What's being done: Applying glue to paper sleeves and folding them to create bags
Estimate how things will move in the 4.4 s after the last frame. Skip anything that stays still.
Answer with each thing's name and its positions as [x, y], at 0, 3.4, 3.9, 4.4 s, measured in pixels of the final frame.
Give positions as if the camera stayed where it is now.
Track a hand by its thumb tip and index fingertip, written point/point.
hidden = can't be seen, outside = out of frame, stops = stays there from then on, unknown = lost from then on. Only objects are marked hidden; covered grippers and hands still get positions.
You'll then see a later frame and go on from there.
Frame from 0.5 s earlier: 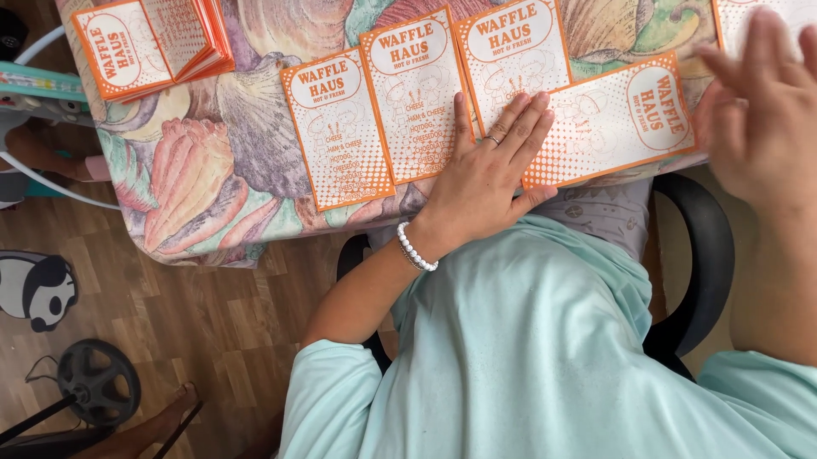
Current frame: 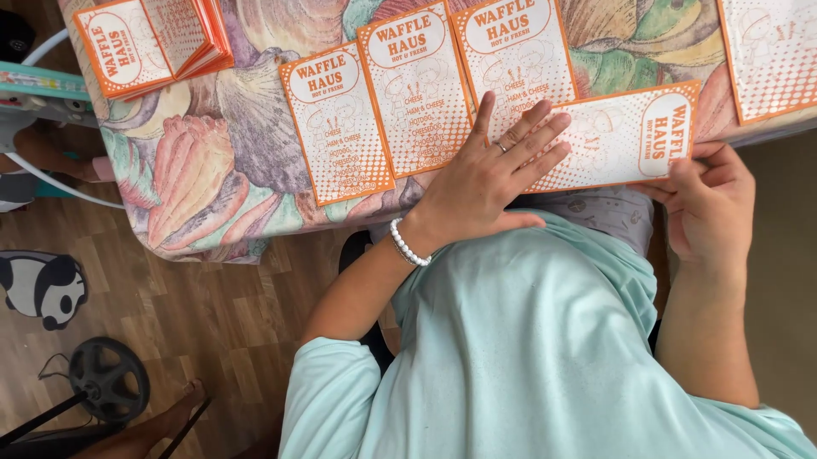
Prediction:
wide orange and white Waffle Haus paper sleeve: [517, 66] [519, 67] [531, 57] [563, 45]
left hand: [545, 224]/[571, 145] [548, 148]/[542, 146] [567, 128]/[567, 123] [645, 121]/[664, 97]

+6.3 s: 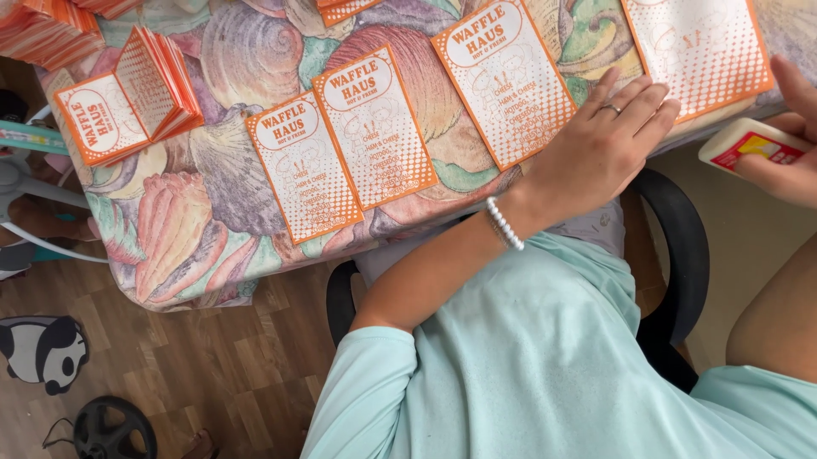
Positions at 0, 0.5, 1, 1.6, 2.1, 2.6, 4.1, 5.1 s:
wide orange and white Waffle Haus paper sleeve: [506, 84] [506, 76] [534, 91] [528, 86] [512, 75] stops
white glue bottle with red label: [756, 150] [742, 170] [585, 204] [652, 171] [676, 130] [662, 116] [534, 120] [547, 115]
left hand: [643, 132]/[671, 107] [534, 145]/[540, 156] [501, 132]/[511, 104] [488, 223]/[459, 165] [497, 235]/[472, 163] [477, 218]/[466, 166] [462, 205]/[469, 182] [466, 206]/[469, 180]
right hand: [743, 158]/[776, 58] [734, 173]/[752, 124] [577, 209]/[564, 140] [636, 174]/[613, 106] [659, 146]/[651, 104] [641, 113]/[669, 57] [511, 116]/[545, 93] [524, 108]/[559, 86]

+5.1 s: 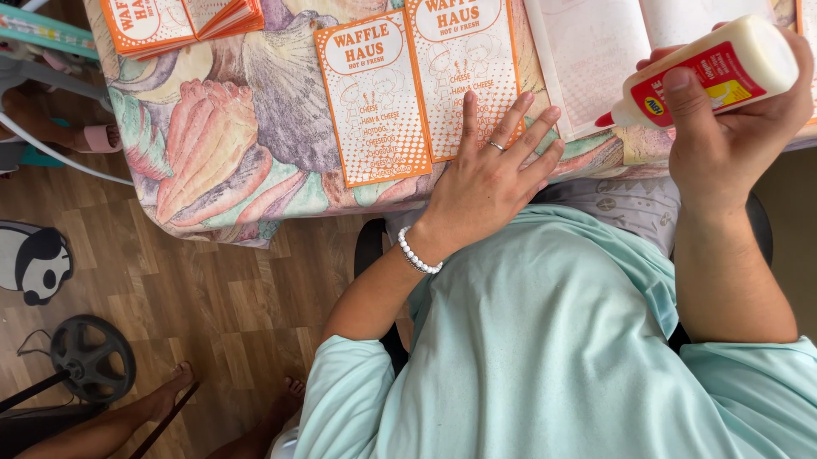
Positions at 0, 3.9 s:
wide orange and white Waffle Haus paper sleeve: [638, 28] [640, 45]
white glue bottle with red label: [702, 77] [789, 62]
right hand: [675, 64]/[732, 42] [805, 29]/[777, 29]

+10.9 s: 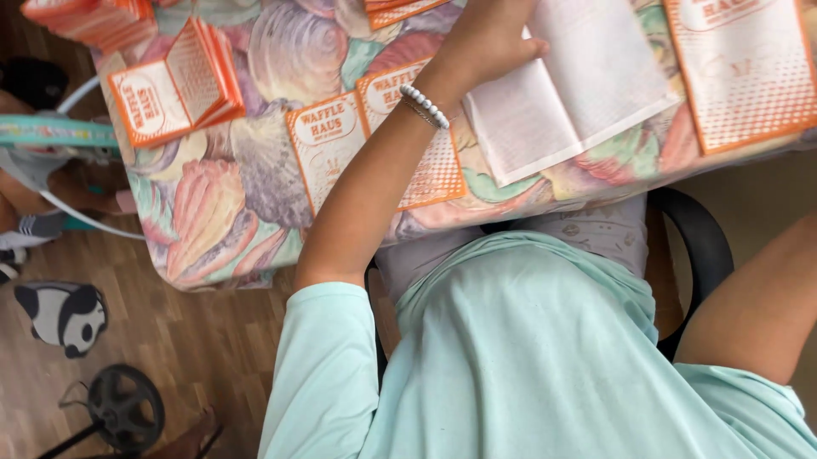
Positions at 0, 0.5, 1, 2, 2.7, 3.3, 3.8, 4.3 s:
wide orange and white Waffle Haus paper sleeve: [562, 79] [565, 92] [620, 124] [608, 165] [595, 180] [593, 179] [579, 168] [556, 160]
left hand: [542, 47]/[542, 5] [570, 51]/[551, 13] [590, 56]/[575, 59] [558, 150]/[554, 143] [545, 151]/[544, 140] [537, 149]/[534, 145] [527, 143]/[527, 141] [504, 132]/[503, 126]

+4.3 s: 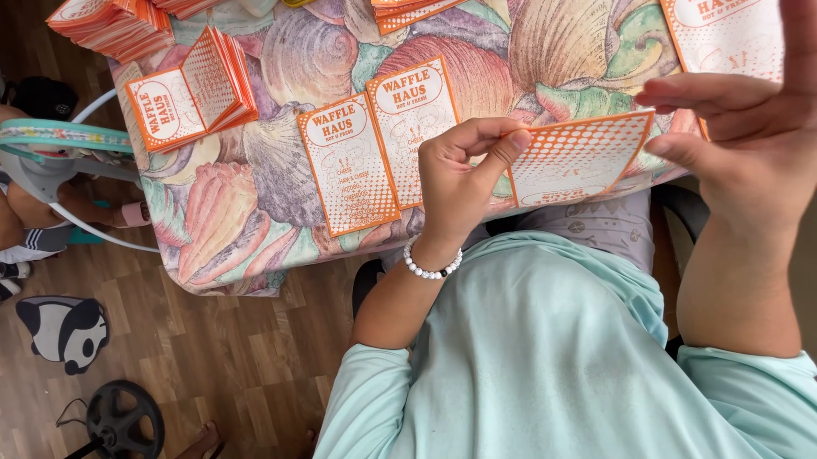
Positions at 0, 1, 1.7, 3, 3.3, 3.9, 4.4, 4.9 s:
wide orange and white Waffle Haus paper sleeve: [574, 159] [568, 170] [552, 150] [543, 93] stops
left hand: [523, 134]/[522, 128] [524, 139]/[520, 132] [521, 99]/[508, 63] [584, 164]/[569, 164] [598, 162]/[569, 162] [575, 151]/[572, 150] [570, 155]/[570, 153] [566, 167]/[575, 149]
right hand: [651, 140]/[748, 32] [694, 120]/[733, 56] [642, 167]/[712, 111] [728, 185]/[727, 113] [713, 186]/[720, 113] [602, 203]/[636, 132] [570, 203]/[602, 143] [598, 204]/[632, 140]

